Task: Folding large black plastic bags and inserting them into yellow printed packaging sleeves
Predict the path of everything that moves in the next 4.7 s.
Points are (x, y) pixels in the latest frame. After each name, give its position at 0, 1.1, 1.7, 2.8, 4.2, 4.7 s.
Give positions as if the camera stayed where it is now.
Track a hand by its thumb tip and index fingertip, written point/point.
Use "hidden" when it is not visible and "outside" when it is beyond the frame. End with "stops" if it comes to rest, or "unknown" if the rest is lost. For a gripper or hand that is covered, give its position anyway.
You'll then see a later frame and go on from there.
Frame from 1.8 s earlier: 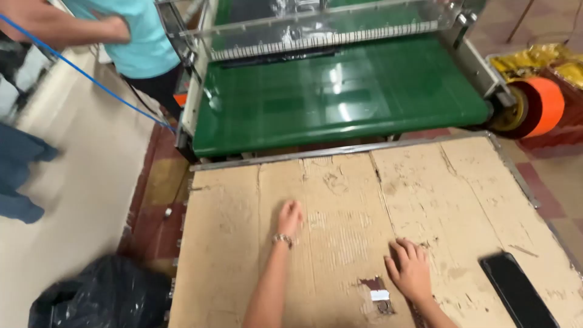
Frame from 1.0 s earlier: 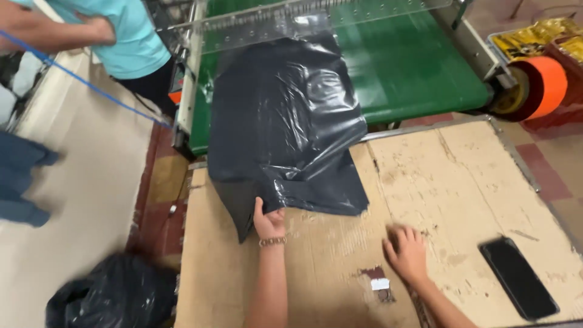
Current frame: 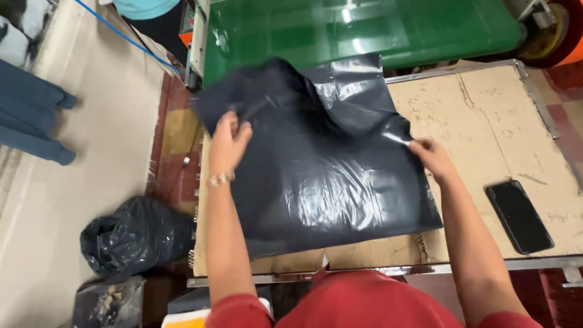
large black plastic bags: (323, 164) (329, 166) (329, 170) (326, 185) (342, 179) (345, 186)
left hand: (249, 125)/(235, 116) (326, 180)/(318, 159) (330, 168)/(326, 152) (247, 152)/(240, 155) (307, 232)/(303, 216) (306, 208)/(284, 185)
right hand: (407, 142)/(413, 140) (338, 205)/(333, 186) (370, 106)/(391, 94) (398, 134)/(390, 129) (354, 234)/(358, 214) (358, 188)/(376, 164)

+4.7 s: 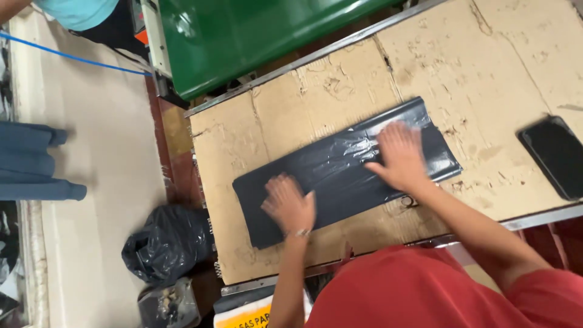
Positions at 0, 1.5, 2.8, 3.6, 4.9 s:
large black plastic bags: (344, 173) (375, 170) (340, 177) (348, 185) (390, 214)
yellow printed packaging sleeve: (246, 317) (246, 317) outside outside (268, 153)
left hand: (312, 194)/(284, 177) (320, 188)/(318, 190) outside/(297, 327) outside (310, 181)/(307, 182)
right hand: (362, 165)/(377, 132) (384, 216)/(385, 206) (362, 168)/(364, 161) (375, 180)/(372, 175) (427, 209)/(428, 209)

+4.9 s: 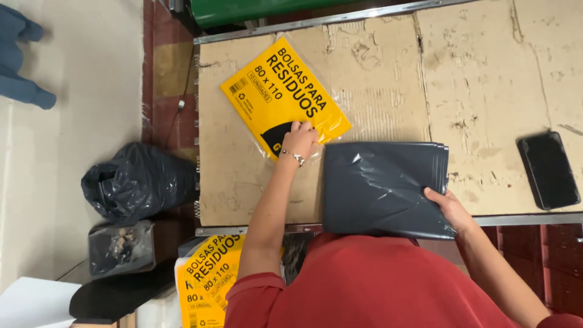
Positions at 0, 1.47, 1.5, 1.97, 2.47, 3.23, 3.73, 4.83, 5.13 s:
large black plastic bags: (386, 189) (335, 159) (328, 163) (322, 169) (344, 191) (363, 150) outside hidden hidden
yellow printed packaging sleeve: (284, 100) (262, 95) (263, 95) (259, 99) (335, 156) (374, 150) outside hidden hidden
yellow printed packaging sleeve: (219, 273) (219, 273) (219, 273) (219, 273) (219, 273) (219, 273) (219, 273) (219, 273) (224, 284)
left hand: (315, 143)/(312, 142) (274, 163)/(270, 159) (271, 164)/(267, 159) (266, 171)/(262, 150) (306, 226)/(312, 207) (364, 208)/(374, 208) (344, 190)/(348, 194) unknown
right hand: (424, 189)/(424, 191) (359, 201)/(360, 207) (361, 210)/(362, 219) (326, 106)/(327, 105) (389, 196)/(395, 204) (366, 170)/(369, 185) outside (364, 172)/(365, 171) (364, 176)/(360, 167)

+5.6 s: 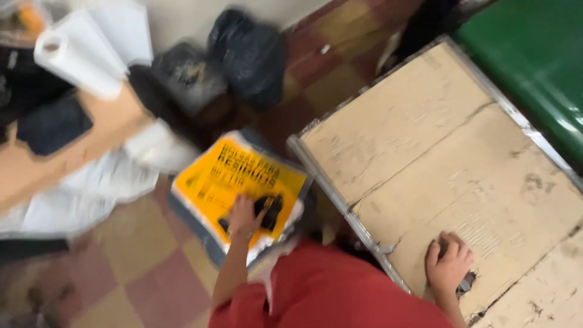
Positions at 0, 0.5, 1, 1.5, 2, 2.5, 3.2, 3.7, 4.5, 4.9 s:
large black plastic bags: outside outside outside outside outside (580, 218) (554, 183) (550, 216) (519, 203) (517, 203)
left hand: (264, 210)/(252, 200) (309, 151)/(309, 150) (495, 161)/(485, 162) (518, 108)/(523, 120) (441, 153)/(445, 151) (394, 107)/(376, 112) (374, 145)/(362, 147) (348, 164)/(343, 163) (443, 171)/(458, 148) (474, 164)/(488, 144)
right hand: (435, 242)/(444, 233) (455, 252)/(460, 247) (494, 297)/(506, 297) (493, 294)/(501, 295) (517, 256)/(566, 265) outside (518, 285)/(506, 293) (488, 327)/outside (499, 228)/(531, 226) (546, 196)/(578, 196)

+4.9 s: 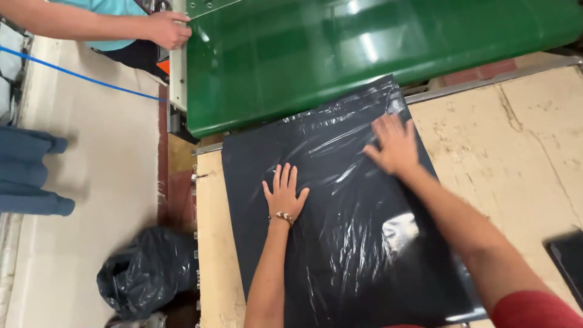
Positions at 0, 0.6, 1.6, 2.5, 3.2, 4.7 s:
large black plastic bags: (342, 214) (336, 214) (331, 226) (344, 285) (366, 306) (390, 325)
left hand: (308, 191)/(296, 169) (247, 174)/(265, 170) (301, 188)/(291, 165) (241, 276)/(243, 279) (336, 308)/(322, 278) (324, 263)/(338, 273)
right hand: (364, 149)/(376, 122) (392, 124)/(396, 120) (355, 170)/(352, 141) (478, 227)/(484, 230) (363, 310)/(360, 273) outside

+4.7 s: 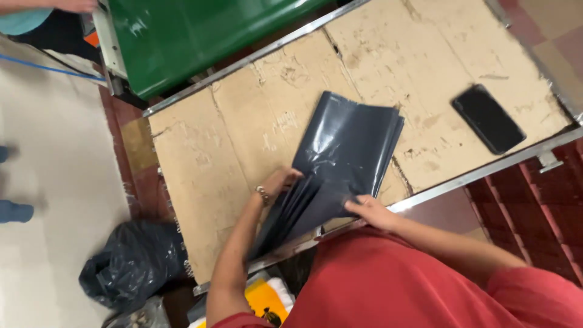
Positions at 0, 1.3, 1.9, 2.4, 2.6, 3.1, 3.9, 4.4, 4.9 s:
large black plastic bags: (337, 169) (313, 155) (317, 155) (328, 181) (355, 179) (353, 193) (338, 184) (300, 199) (305, 199)
yellow printed packaging sleeve: (258, 306) outside outside (167, 254) (207, 171) (223, 149) (222, 148) (224, 143) (228, 149)
left hand: (288, 170)/(302, 178) (272, 302)/(271, 302) outside (233, 192)/(231, 192) (277, 173)/(274, 171) (280, 172)/(267, 171) (266, 191)/(260, 184) (235, 202)/(229, 199) (246, 218)/(239, 203)
right hand: (353, 203)/(353, 207) (334, 139)/(334, 130) (339, 142)/(341, 137) (354, 170)/(357, 169) (388, 170)/(388, 172) (386, 181)/(386, 181) (368, 173)/(369, 172) (331, 201)/(331, 209) (296, 140)/(301, 143)

